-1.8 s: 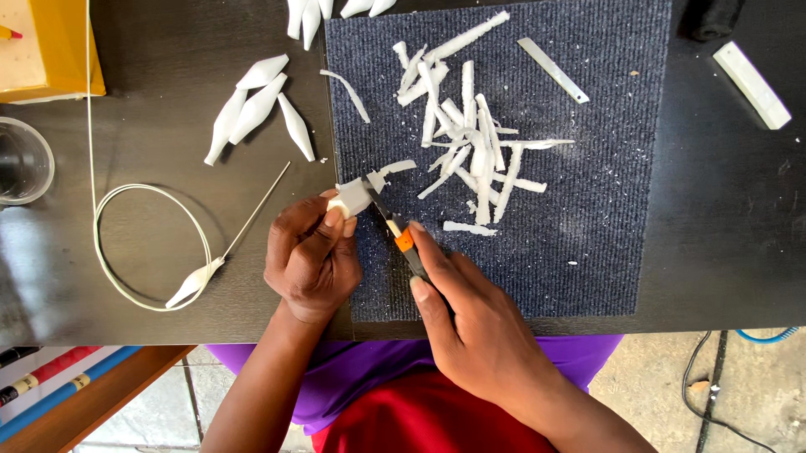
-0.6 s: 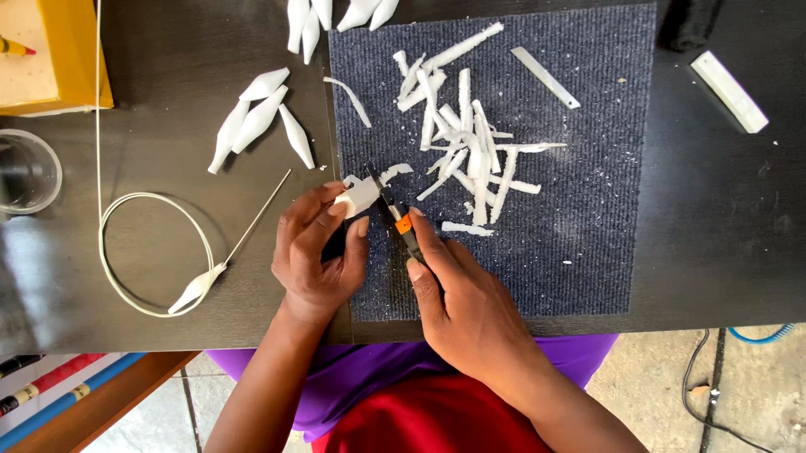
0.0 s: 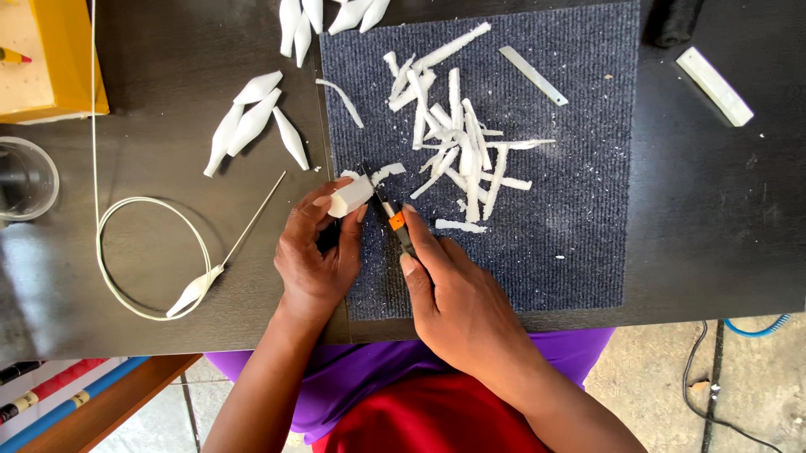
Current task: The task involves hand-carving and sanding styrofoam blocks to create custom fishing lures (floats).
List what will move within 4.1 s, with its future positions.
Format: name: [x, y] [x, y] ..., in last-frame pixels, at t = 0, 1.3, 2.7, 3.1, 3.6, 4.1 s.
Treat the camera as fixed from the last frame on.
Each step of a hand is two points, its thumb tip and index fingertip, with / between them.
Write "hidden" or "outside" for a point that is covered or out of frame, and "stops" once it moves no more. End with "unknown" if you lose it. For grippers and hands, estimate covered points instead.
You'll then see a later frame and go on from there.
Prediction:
white styrofoam float blank: [351, 196] [353, 205] [366, 204] [373, 199] stops
orange and black utility knife: [398, 224] [405, 267] [389, 268] [413, 262] [414, 266] [415, 258]
left hand: [360, 213]/[328, 206] [342, 227]/[330, 211] [356, 233]/[343, 226] [374, 228]/[361, 212] [364, 218]/[358, 213] [363, 217]/[361, 212]
right hand: [409, 264]/[409, 206] [419, 314]/[417, 251] [405, 319]/[400, 252] [426, 315]/[425, 245] [428, 320]/[426, 247] [430, 310]/[426, 241]

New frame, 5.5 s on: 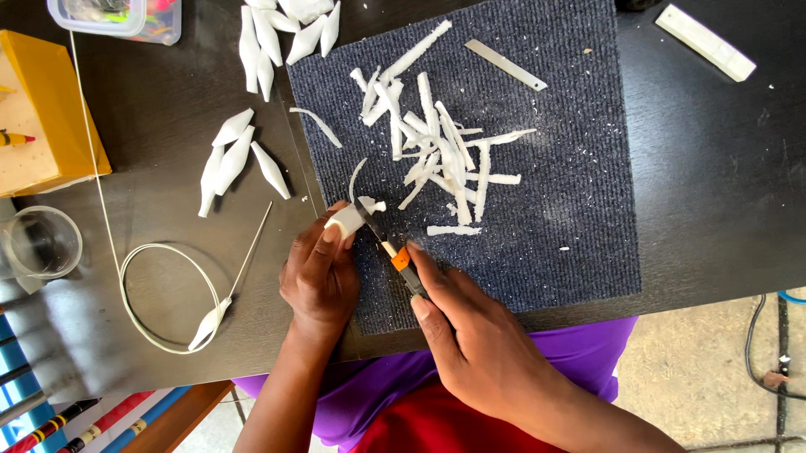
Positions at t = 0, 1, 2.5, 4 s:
white styrofoam float blank: [348, 220] [347, 221] [311, 243] [348, 244]
orange and black utility knife: [403, 260] [403, 253] [453, 276] [430, 261]
left hand: [347, 236]/[330, 236] [346, 238]/[333, 232] [333, 278]/[303, 210] [359, 257]/[346, 247]
right hand: [418, 306]/[411, 242] [416, 293]/[412, 234] [475, 317]/[461, 262] [454, 301]/[440, 250]

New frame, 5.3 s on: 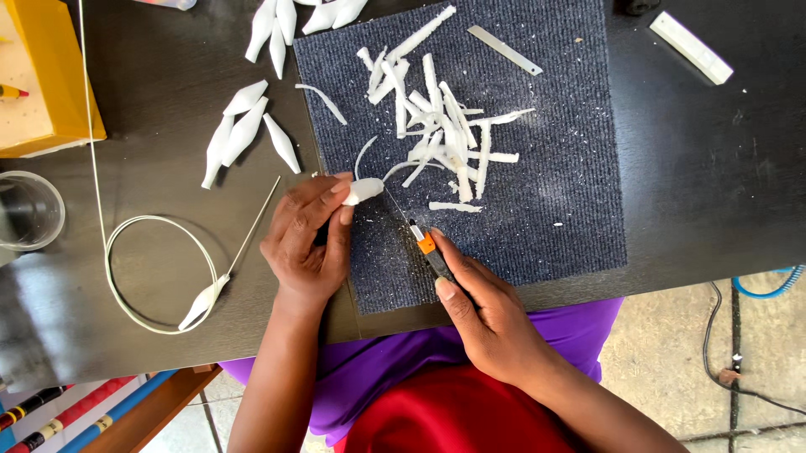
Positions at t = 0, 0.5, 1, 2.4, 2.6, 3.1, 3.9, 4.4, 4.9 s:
white styrofoam float blank: [361, 191] [361, 204] stops
orange and black utility knife: [427, 247] [425, 257] [408, 271] [400, 248] [401, 247] [411, 263] [406, 253] [408, 248] [410, 241]
left hand: [343, 207]/[347, 189] [350, 216]/[341, 202] [353, 221]/[345, 214] [359, 225]/[353, 224] [355, 225]/[349, 223] [356, 232]/[349, 230] [355, 232]/[344, 225] stops
right hand: [444, 286]/[436, 232] [442, 298]/[434, 238] [427, 318]/[417, 253] [421, 292]/[408, 232] [424, 291]/[409, 231] [435, 306]/[420, 247] [426, 292]/[411, 235] [428, 286]/[413, 232] [431, 281]/[417, 226]

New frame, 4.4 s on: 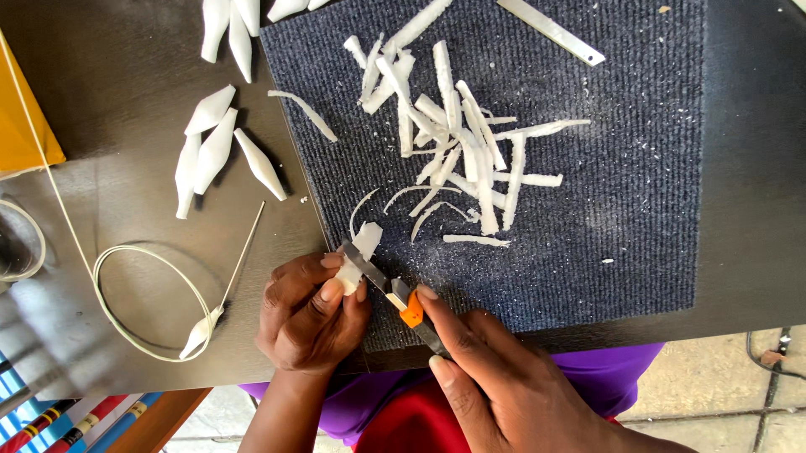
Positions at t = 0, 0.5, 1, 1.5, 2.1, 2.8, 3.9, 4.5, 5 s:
white styrofoam float blank: [358, 258] [358, 259] [350, 262] [340, 268] [340, 270] [330, 270] [304, 283] [340, 270] [306, 279]
orange and black utility knife: [413, 312] [416, 303] [410, 292] [411, 290] [406, 277] [454, 281] [470, 290] [457, 288] [457, 297]
left hand: [352, 286]/[332, 291] [352, 288]/[330, 293] [351, 286]/[329, 289] [344, 287]/[321, 291] [344, 288]/[324, 290] [303, 286]/[289, 263] [296, 305]/[292, 271] [348, 287]/[295, 274] [301, 291]/[265, 243]
right hand: [438, 365]/[420, 291] [442, 360]/[424, 282] [436, 347]/[418, 269] [432, 340]/[415, 267] [429, 329]/[420, 260] [474, 331]/[458, 258] [486, 334]/[469, 263] [481, 336]/[463, 267] [481, 345]/[461, 281]

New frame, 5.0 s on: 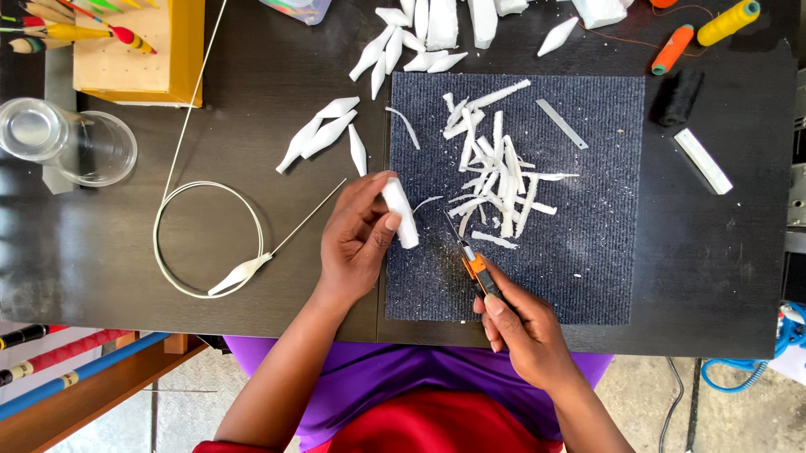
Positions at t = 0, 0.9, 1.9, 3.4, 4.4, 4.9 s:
white styrofoam float blank: [399, 211] [424, 200] [435, 217] stops
left hand: [392, 219]/[383, 179] [403, 229]/[417, 192] [428, 230]/[427, 219] [420, 248]/[419, 239] [425, 245]/[425, 234] [424, 246]/[424, 233]
right hand: [490, 303]/[481, 260] [491, 294]/[483, 252] [484, 310]/[482, 259] [478, 313]/[475, 261] [476, 303]/[474, 253] [476, 301]/[478, 251]

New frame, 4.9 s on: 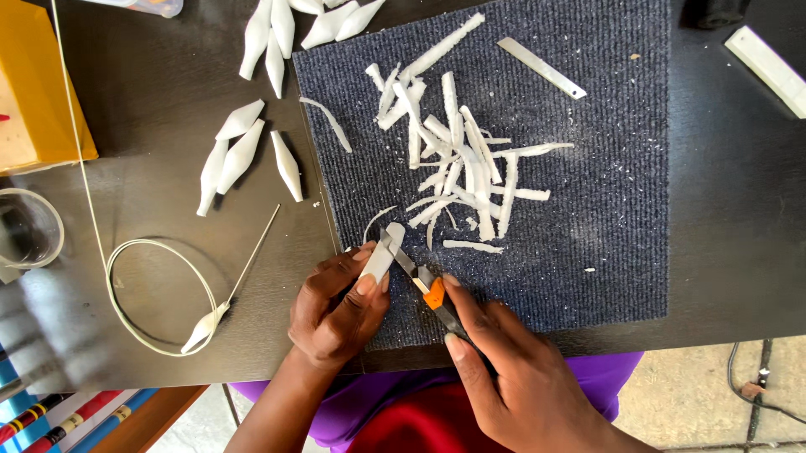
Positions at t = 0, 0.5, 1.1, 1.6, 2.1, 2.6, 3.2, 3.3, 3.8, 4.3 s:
white styrofoam float blank: [382, 257] [378, 256] [380, 256] [381, 255] [380, 256] [377, 255] [365, 252] [360, 247] [368, 258] [362, 233]
orange and black utility knife: [436, 296] [444, 304] [435, 298] [436, 289] [432, 276] [433, 272] [454, 306] [457, 314] [421, 324] [443, 313]
left hand: [381, 281]/[365, 283] [380, 282]/[365, 281] [380, 274]/[361, 275] [384, 274]/[364, 276] [385, 275]/[364, 282] [384, 273]/[359, 281] [380, 260]/[340, 265] [368, 260]/[334, 251] [370, 270]/[342, 269] [379, 256]/[329, 218]
right hand: [452, 346]/[448, 277] [465, 355]/[456, 285] [452, 350]/[446, 280] [452, 337]/[446, 270] [451, 326]/[446, 263] [449, 322]/[444, 258] [470, 357]/[465, 290] [471, 367]/[467, 298] [436, 378]/[433, 305] [457, 367]/[449, 297]

